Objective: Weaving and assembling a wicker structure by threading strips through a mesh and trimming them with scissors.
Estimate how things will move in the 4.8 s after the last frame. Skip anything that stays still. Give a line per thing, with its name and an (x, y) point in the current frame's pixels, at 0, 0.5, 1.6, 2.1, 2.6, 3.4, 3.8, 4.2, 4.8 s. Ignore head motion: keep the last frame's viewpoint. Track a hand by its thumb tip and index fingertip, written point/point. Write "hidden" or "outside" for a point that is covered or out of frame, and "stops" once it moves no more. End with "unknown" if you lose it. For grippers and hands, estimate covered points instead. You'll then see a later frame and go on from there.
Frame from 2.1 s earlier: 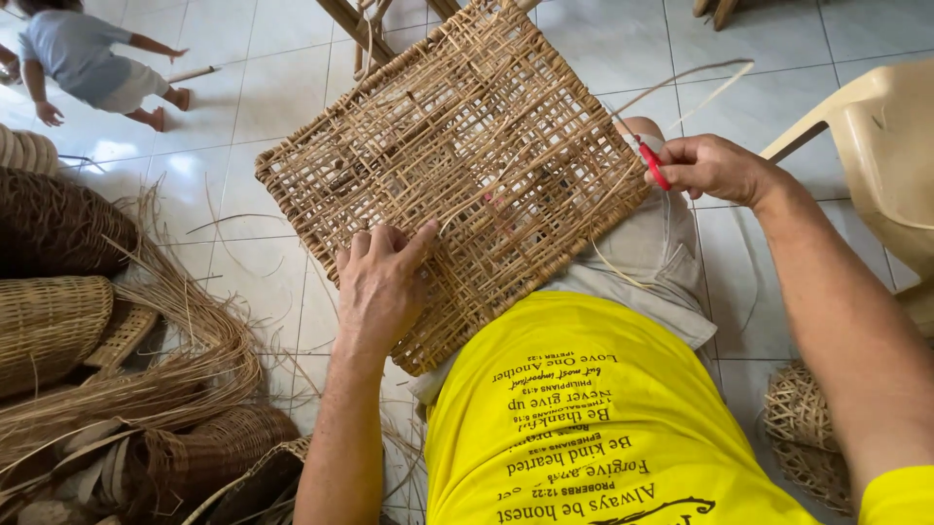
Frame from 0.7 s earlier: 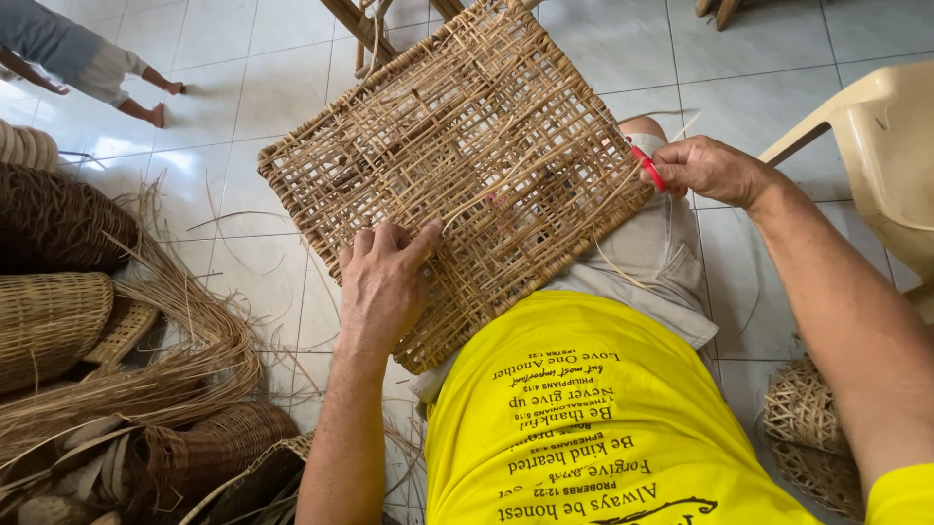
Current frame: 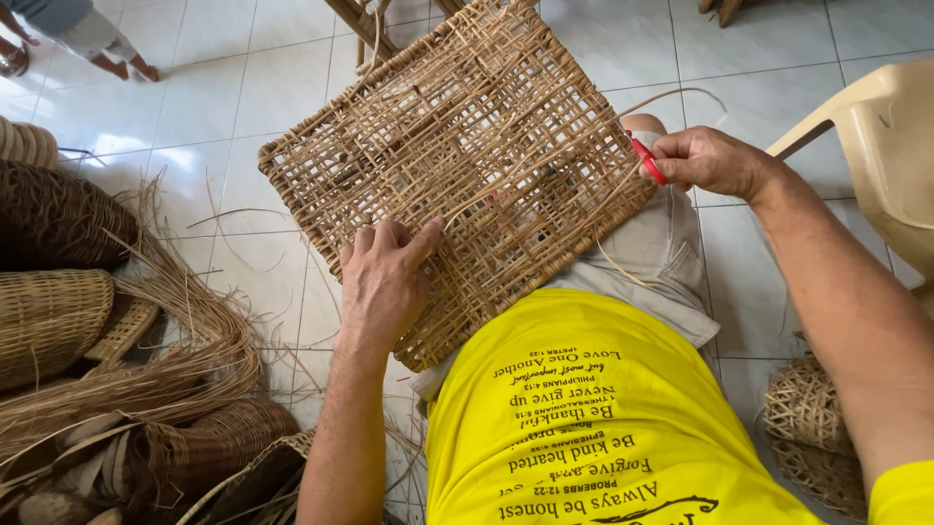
rectangular woven wicker panel: (458, 176) (458, 176) (456, 176) (456, 184) (464, 179) (465, 185) (488, 175) (482, 143) (453, 155)
red-handled scissors: (644, 157) (662, 160) (623, 320) stops
left hand: (407, 263)/(435, 218) (409, 264)/(435, 220) (410, 255)/(436, 222) (406, 257)/(433, 231) (388, 259)/(384, 218) (359, 269)/(373, 279) (362, 269)/(376, 271) (406, 273)/(421, 280) (458, 269)/(456, 267)
right hand: (647, 167)/(650, 183) (674, 177)/(683, 201) (520, 231)/(507, 223) (462, 218)/(464, 206) (466, 209)/(468, 201) (542, 175)/(544, 164) (619, 300)/(628, 257) (574, 145)/(582, 97) (522, 219)/(538, 166)

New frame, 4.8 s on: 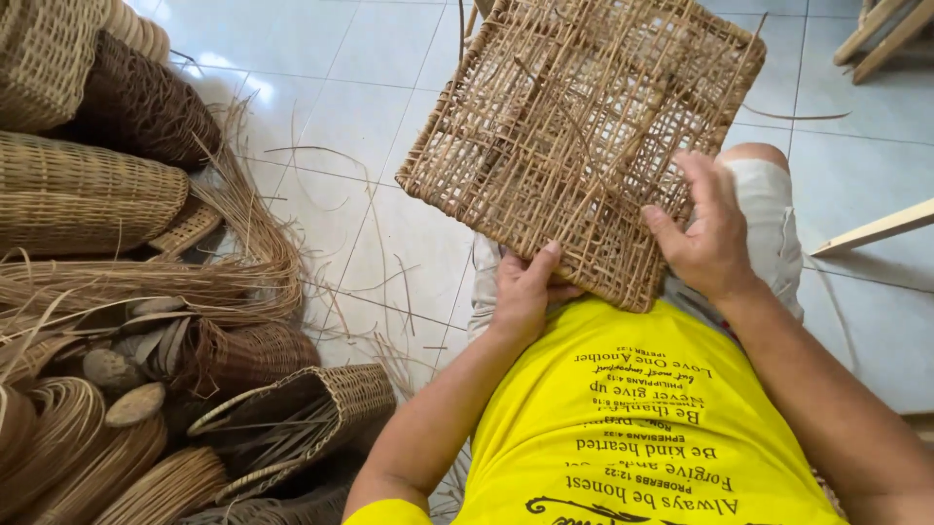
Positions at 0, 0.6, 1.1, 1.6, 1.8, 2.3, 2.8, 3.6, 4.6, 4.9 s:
rectangular woven wicker panel: (584, 131) (590, 130) (594, 130) (591, 126) (591, 125) (578, 130) (587, 120) (548, 130) (612, 119) (618, 121)
long thin wicker strip: (562, 109) (568, 118) (562, 121) (573, 133) (573, 138) (645, 156) (704, 129) (619, 125) (662, 105) (664, 118)
left hand: (551, 246)/(546, 245) (556, 244)/(551, 247) (557, 246)/(553, 247) (557, 249)/(553, 246) (558, 248)/(554, 243) (566, 244)/(559, 237) (522, 284)/(541, 262) (469, 231)/(454, 219) (553, 283)/(541, 179) (595, 282)/(581, 194)
right hand: (638, 211)/(670, 162) (592, 208)/(580, 198) (596, 211)/(586, 198) (590, 203)/(565, 190) (587, 195)/(559, 179) (588, 204)/(588, 211) (594, 204)/(594, 214) (610, 197)/(617, 206) (642, 194)/(649, 209) (642, 185)/(650, 197)

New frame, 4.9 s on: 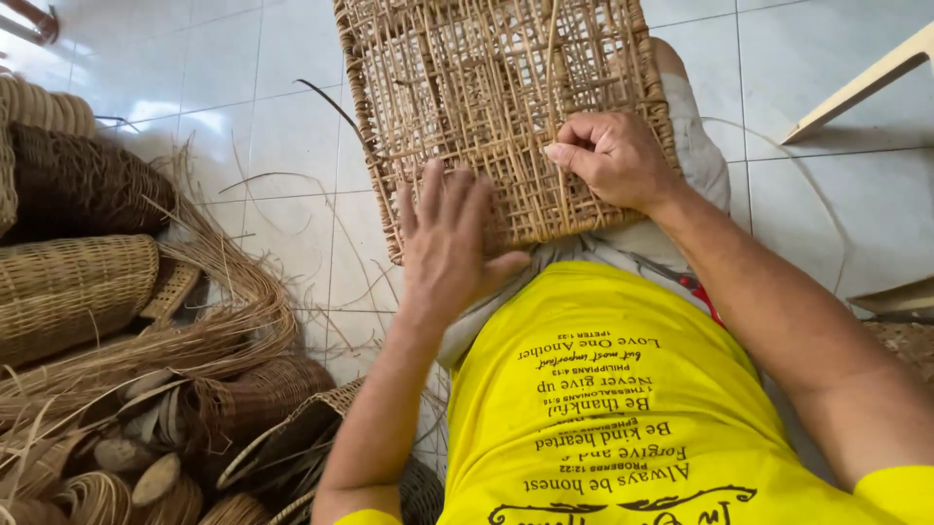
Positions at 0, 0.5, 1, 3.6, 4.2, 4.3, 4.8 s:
rectangular woven wicker panel: (504, 90) (511, 95) (505, 124) stops
long thin wicker strip: (552, 73) (555, 81) (619, 138) (678, 127) (631, 325) (632, 325) (636, 312)
left hand: (531, 263)/(491, 178) (572, 236)/(528, 204) (570, 234)/(525, 209) (568, 238)/(525, 208) (570, 235)/(528, 202) (571, 235)/(530, 196) (570, 231)/(536, 171)
right hand: (548, 152)/(561, 161) (552, 150)/(568, 167) (591, 175)/(591, 178) outside/(852, 101) (587, 231)/(581, 236) (592, 225)/(584, 226) (569, 224)/(564, 222)

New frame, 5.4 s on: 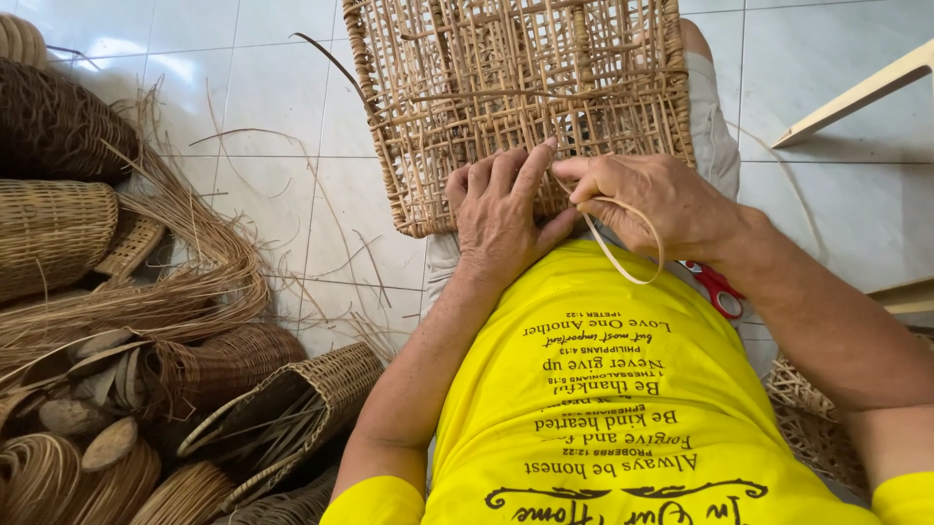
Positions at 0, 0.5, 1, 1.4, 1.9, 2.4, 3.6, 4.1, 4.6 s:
rectangular woven wicker panel: (521, 80) (517, 79) (503, 39) (498, 43) (506, 36) (504, 46) (535, 39) (529, 47) (520, 46)
long thin wicker strip: (645, 281) (643, 277) (635, 276) (686, 229) (706, 202) (673, 211) outside (526, 46) (531, 42)
left hand: (579, 214)/(550, 143) (579, 213)/(547, 143) (575, 213)/(532, 148) (586, 209)/(552, 163) (593, 182)/(564, 156) (594, 177)/(581, 170) outside outside outside
right hand: (579, 201)/(580, 198) (579, 205)/(580, 206) (592, 178)/(585, 175) (627, 109)/(612, 94) (624, 86)/(604, 67) (649, 99)/(630, 63) (573, 171)/(571, 159) stops

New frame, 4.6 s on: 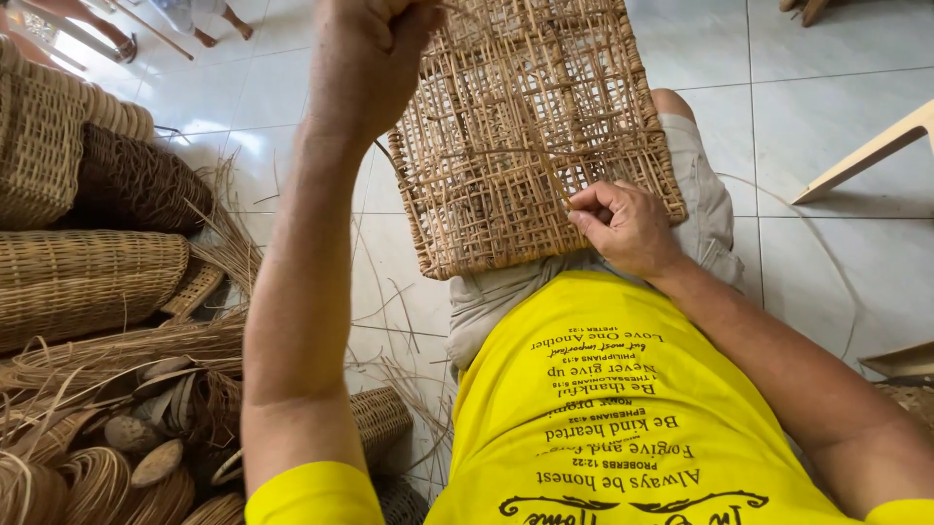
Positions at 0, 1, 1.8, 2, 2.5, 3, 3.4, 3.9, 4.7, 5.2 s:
long thin wicker strip: (528, 117) (474, 140) (474, 197) (483, 194) (457, 210) (461, 190) (501, 158) (540, 110) (518, 105) (518, 100)
left hand: (435, 8)/(427, 39) (352, 102)/(370, 78) (371, 293)/(390, 290) (400, 245)/(410, 228) (334, 272)/(374, 277) (361, 296)/(395, 277) (455, 281)/(485, 234) (515, 29)/(544, 4) outside/(464, 11) outside

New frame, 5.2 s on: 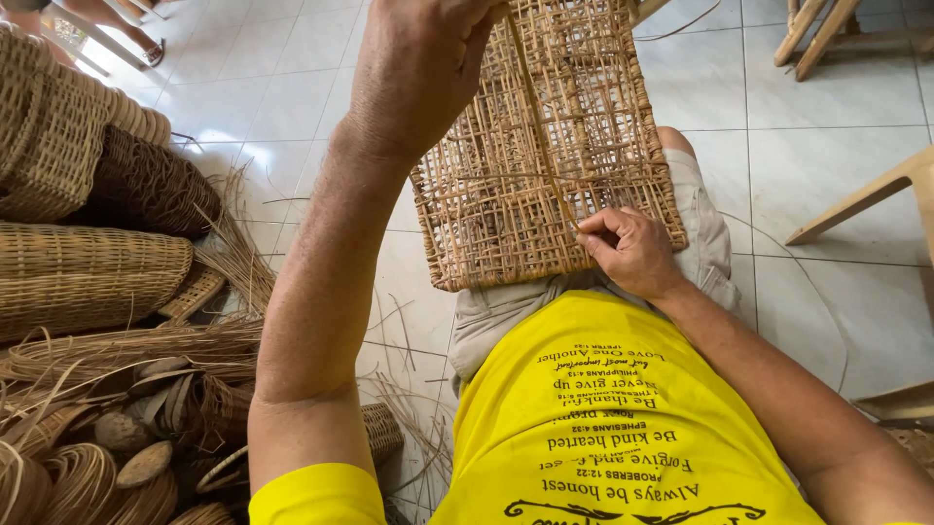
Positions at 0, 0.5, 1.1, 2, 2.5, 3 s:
rectangular woven wicker panel: (534, 139) (537, 137) (534, 149) (535, 173) stops
long thin wicker strip: (540, 124) (553, 130) (603, 139) (618, 205) (680, 188) (725, 176)
right hand: (581, 238)/(580, 234) (582, 236)/(581, 234) (585, 219)/(583, 214) (680, 139)/(671, 146) unknown

